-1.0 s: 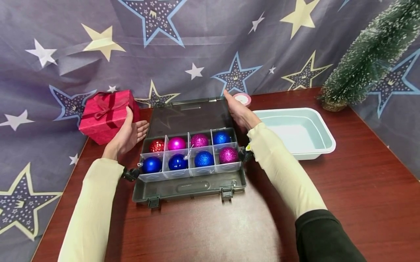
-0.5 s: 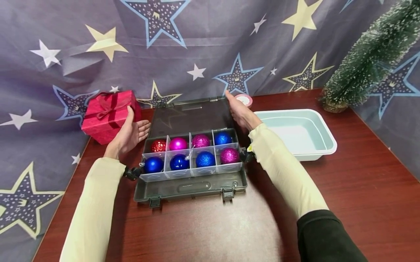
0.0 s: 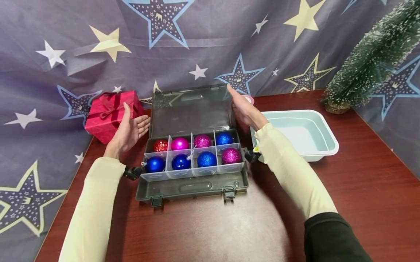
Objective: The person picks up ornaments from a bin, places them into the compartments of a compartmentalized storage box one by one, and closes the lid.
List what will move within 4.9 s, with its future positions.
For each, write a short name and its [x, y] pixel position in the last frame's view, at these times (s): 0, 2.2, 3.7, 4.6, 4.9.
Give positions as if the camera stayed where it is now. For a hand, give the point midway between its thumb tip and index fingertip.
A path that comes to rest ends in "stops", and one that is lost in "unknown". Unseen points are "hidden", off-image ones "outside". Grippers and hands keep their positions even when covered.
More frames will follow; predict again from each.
translucent gray storage box lid: [192, 110] [184, 145] [191, 162] stops
left hand: [134, 110] [116, 154] [140, 179] [141, 179] [144, 184]
right hand: [221, 92] [240, 134] [235, 172] [234, 176] [233, 179]

